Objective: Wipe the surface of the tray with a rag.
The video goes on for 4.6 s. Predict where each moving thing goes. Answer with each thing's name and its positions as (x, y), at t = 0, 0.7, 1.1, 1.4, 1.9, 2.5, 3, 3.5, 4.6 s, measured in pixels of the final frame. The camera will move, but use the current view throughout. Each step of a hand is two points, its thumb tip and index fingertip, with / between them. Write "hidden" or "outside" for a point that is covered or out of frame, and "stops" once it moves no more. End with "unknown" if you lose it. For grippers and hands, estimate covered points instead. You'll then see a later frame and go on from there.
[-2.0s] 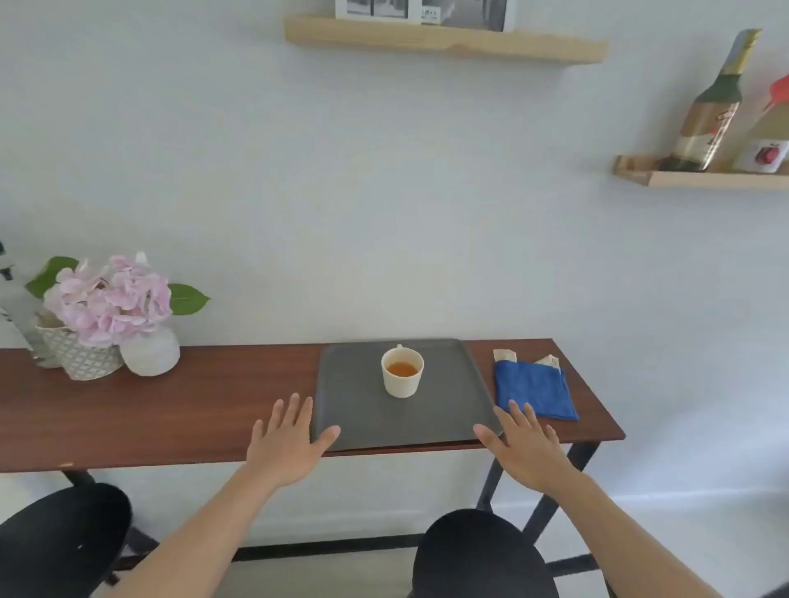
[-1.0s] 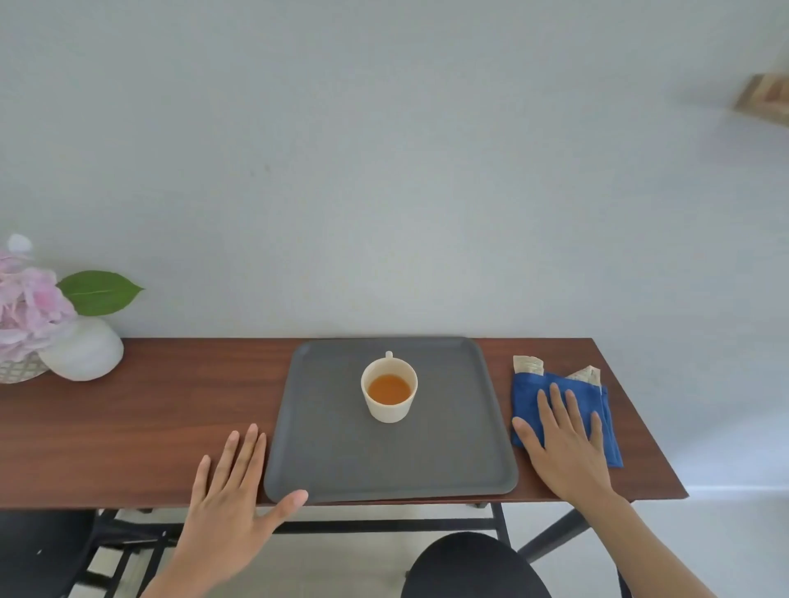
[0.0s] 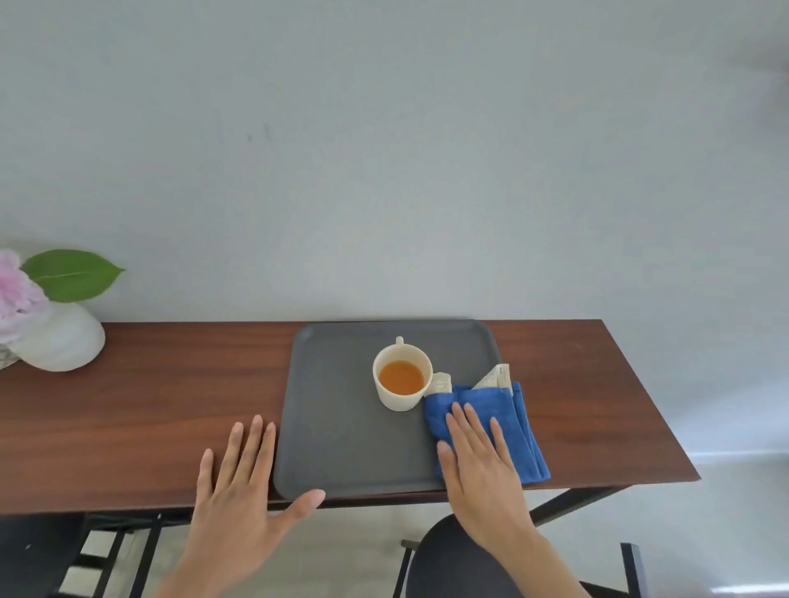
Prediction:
blue rag: (485, 427) (476, 404) (464, 359) (463, 355) (475, 398) (477, 416) (461, 355) (468, 370) (453, 450)
left hand: (315, 492)/(266, 426) (326, 475)/(284, 394) (325, 480)/(290, 400) (328, 492)/(288, 404) stops
right hand: (445, 442)/(450, 409) (437, 415)/(442, 374) (433, 369)/(437, 337) (430, 366)/(434, 335) (441, 416)/(444, 377) (445, 434)/(448, 391) (432, 367)/(436, 335) (436, 385)/(439, 351) (422, 499)/(429, 436)

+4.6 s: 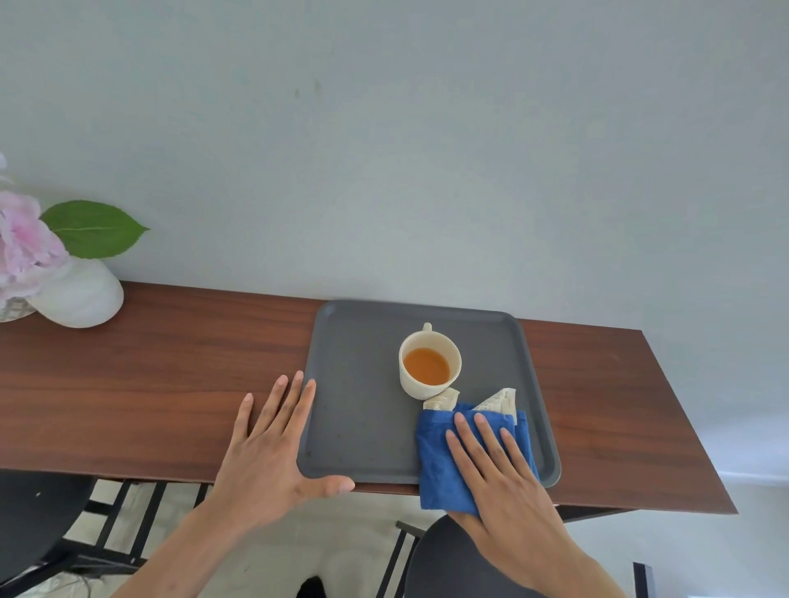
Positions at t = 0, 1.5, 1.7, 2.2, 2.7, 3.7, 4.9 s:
blue rag: (475, 453) (365, 454) (366, 455) (385, 458) (486, 460) (344, 455) (366, 439)
left hand: (349, 481)/(308, 383) (309, 344)/(303, 305) (317, 332)/(324, 302) (316, 331)/(324, 302) (316, 331)/(322, 302) (315, 331)/(322, 302) (298, 399)/(304, 362)
right hand: (443, 503)/(453, 437) (339, 553)/(342, 461) (329, 546)/(335, 454) (344, 534)/(353, 448) (451, 532)/(458, 445) (297, 495)/(313, 454) (332, 437)/(336, 436)

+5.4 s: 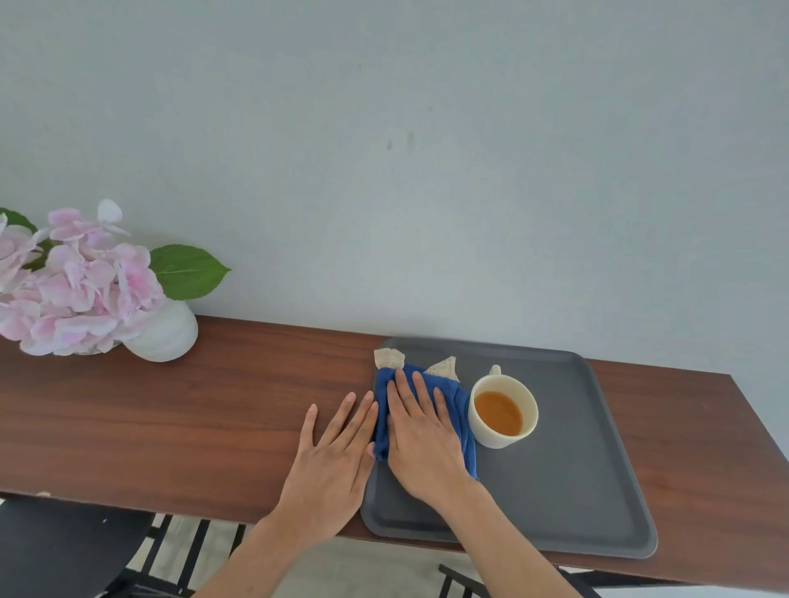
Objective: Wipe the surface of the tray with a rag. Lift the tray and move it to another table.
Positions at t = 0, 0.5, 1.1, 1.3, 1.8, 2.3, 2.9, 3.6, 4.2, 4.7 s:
blue rag: (422, 412) (426, 413) (434, 488) (448, 502) (580, 529) (586, 457) (561, 403) (589, 406) (692, 436) (711, 436)
left hand: (369, 443)/(371, 408) (368, 446)/(370, 409) (362, 451)/(369, 411) (366, 446)/(371, 408) (367, 445)/(371, 405) (368, 443)/(371, 403) (370, 446)/(373, 405) (377, 446)/(371, 401) (378, 447)/(371, 402) (372, 442)/(351, 406)
right hand: (381, 430)/(393, 374) (386, 435)/(393, 380) (384, 571)/(387, 500) (429, 524)/(417, 554) (549, 538)/(534, 546) (546, 455)/(558, 414) (611, 419)/(623, 394) (677, 436)/(666, 431) (744, 442)/(753, 406) (686, 435)/(683, 410)

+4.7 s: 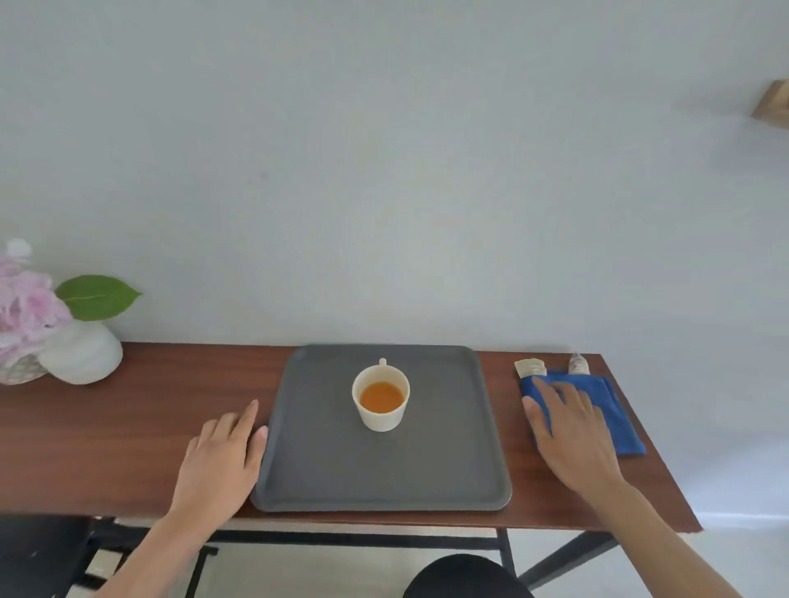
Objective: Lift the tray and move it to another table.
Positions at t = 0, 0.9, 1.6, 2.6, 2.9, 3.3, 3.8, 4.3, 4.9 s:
gray tray: (383, 429) (383, 429) (457, 499) outside hidden hidden hidden hidden hidden
cream cup of tea: (381, 396) (381, 396) (469, 462) hidden hidden hidden hidden hidden hidden
left hand: (263, 432)/(252, 405) (307, 465)/(269, 418) (361, 491)/(345, 404) outside unknown
right hand: (530, 400)/(539, 382) (449, 458)/(497, 409) (528, 589)/(629, 544) unknown

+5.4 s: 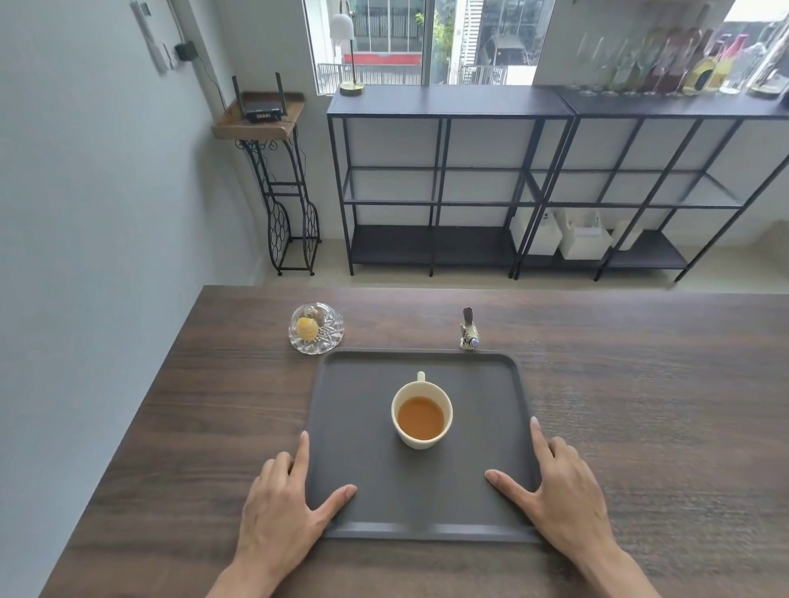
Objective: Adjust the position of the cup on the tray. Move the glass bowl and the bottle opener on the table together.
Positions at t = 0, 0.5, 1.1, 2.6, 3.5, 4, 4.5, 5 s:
gray tray: (422, 444) (422, 427) stops
small glass bowl: (316, 328) (316, 328) (316, 328) (316, 328) (316, 326) (305, 324) (238, 337) (222, 343)
metal bottle opener: (469, 330) (469, 330) (469, 330) (469, 330) (472, 327) (413, 288) (290, 323) (261, 337)
left hand: (352, 486)/(302, 439) (360, 468)/(314, 414) (429, 446)/(401, 385) (365, 402)/(326, 368) (340, 331)/(283, 316) (323, 333)/(277, 318) (255, 342)/(208, 330) (236, 351)/(195, 335)
right hand: (494, 471)/(537, 421) (506, 452)/(536, 413) (443, 440)/(453, 394) (475, 330)/(495, 332) (457, 330)/(470, 351) (393, 292)/(411, 312) (269, 326)/(289, 340) (240, 338)/(259, 349)

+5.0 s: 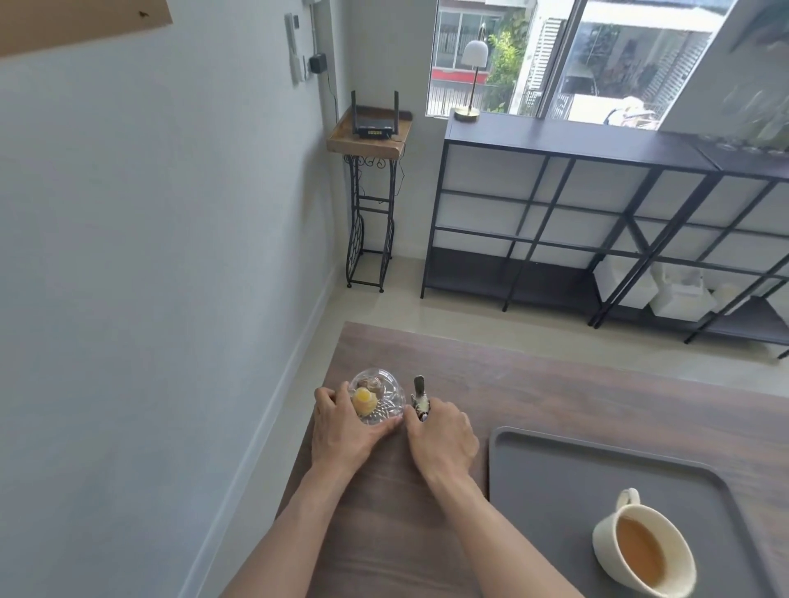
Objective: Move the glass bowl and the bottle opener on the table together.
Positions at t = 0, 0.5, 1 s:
right hand: (410, 403)/(423, 414) (402, 415)/(415, 429) (406, 425)/(421, 436)

